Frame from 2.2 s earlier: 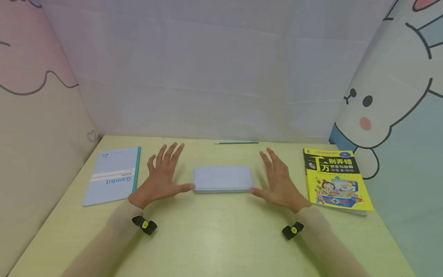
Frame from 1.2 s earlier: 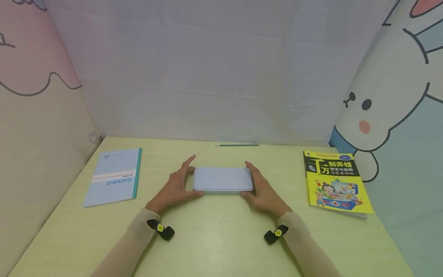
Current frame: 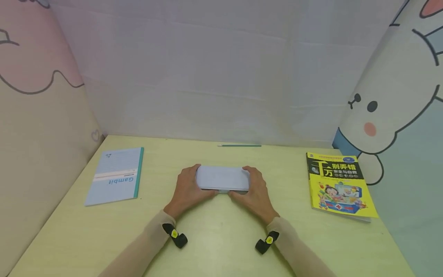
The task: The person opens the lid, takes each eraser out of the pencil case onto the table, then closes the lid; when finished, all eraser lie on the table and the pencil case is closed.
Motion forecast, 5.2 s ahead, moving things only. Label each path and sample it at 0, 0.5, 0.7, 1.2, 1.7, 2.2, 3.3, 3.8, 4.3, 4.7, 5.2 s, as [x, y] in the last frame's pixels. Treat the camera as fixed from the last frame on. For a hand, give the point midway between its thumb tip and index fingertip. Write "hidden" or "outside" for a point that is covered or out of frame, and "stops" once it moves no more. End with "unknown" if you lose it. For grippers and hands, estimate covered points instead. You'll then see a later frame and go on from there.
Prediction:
light blue pencil case: [223, 179] [224, 180] [225, 179] [225, 179] [227, 175] [227, 168] stops
right hand: [235, 180] [238, 176] [241, 171] [238, 174] [241, 155] [250, 144] [239, 165] [231, 174] [230, 171] [231, 168] [230, 173]

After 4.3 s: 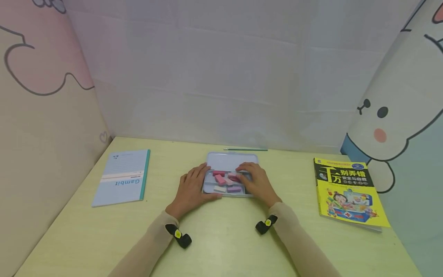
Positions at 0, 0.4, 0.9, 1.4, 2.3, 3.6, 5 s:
light pink eraser: [233, 177] [235, 175] [234, 175] [244, 170] [268, 174] stops
right hand: [236, 174] [237, 172] [236, 176] [246, 170] [272, 170] [264, 164] [233, 173]

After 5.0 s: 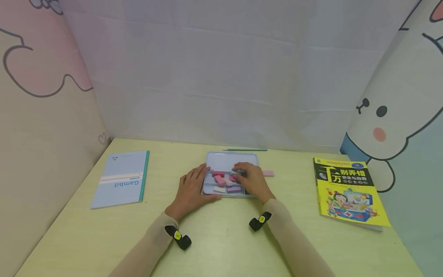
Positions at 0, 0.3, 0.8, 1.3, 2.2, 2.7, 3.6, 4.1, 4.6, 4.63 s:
teal eraser: [236, 173] [237, 171] [242, 165] [254, 165] [280, 168] [282, 173] stops
right hand: [232, 173] [233, 171] [242, 168] [253, 167] [278, 165] [282, 168] [282, 168] [274, 164] [257, 166] [256, 166]

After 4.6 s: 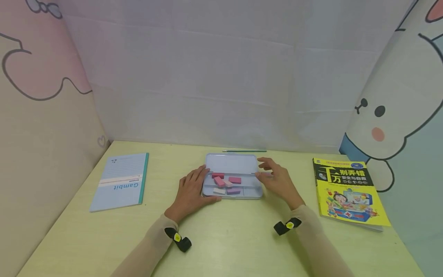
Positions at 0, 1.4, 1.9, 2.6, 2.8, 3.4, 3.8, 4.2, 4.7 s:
pale pink eraser: [228, 184] [228, 183] [233, 181] [247, 179] [255, 179] [270, 181] stops
right hand: [256, 167] [224, 179] [233, 177] [247, 177] [252, 176] [271, 177] stops

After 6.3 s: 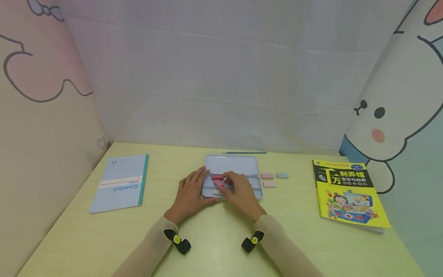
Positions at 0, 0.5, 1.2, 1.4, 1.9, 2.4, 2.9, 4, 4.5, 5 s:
bright pink eraser: [219, 183] [219, 183] [220, 182] [222, 182] [233, 183] [246, 182] [263, 182] [285, 184] [285, 184] hidden
right hand: [219, 183] [217, 183] [221, 182] [223, 183] [235, 183] [250, 182] [265, 181] [288, 184] [289, 182] [281, 177]

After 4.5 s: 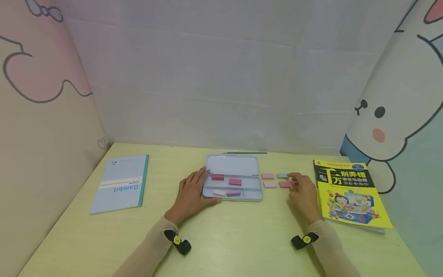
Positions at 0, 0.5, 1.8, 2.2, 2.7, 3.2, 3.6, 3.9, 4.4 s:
purple eraser: [233, 193] [233, 193] [233, 193] [233, 193] [232, 194] [235, 187] [242, 185] [249, 185] [265, 187]
right hand: [289, 182] [281, 177] [244, 190] [236, 192] [234, 193] [236, 189] [245, 187] [251, 189] [267, 191]

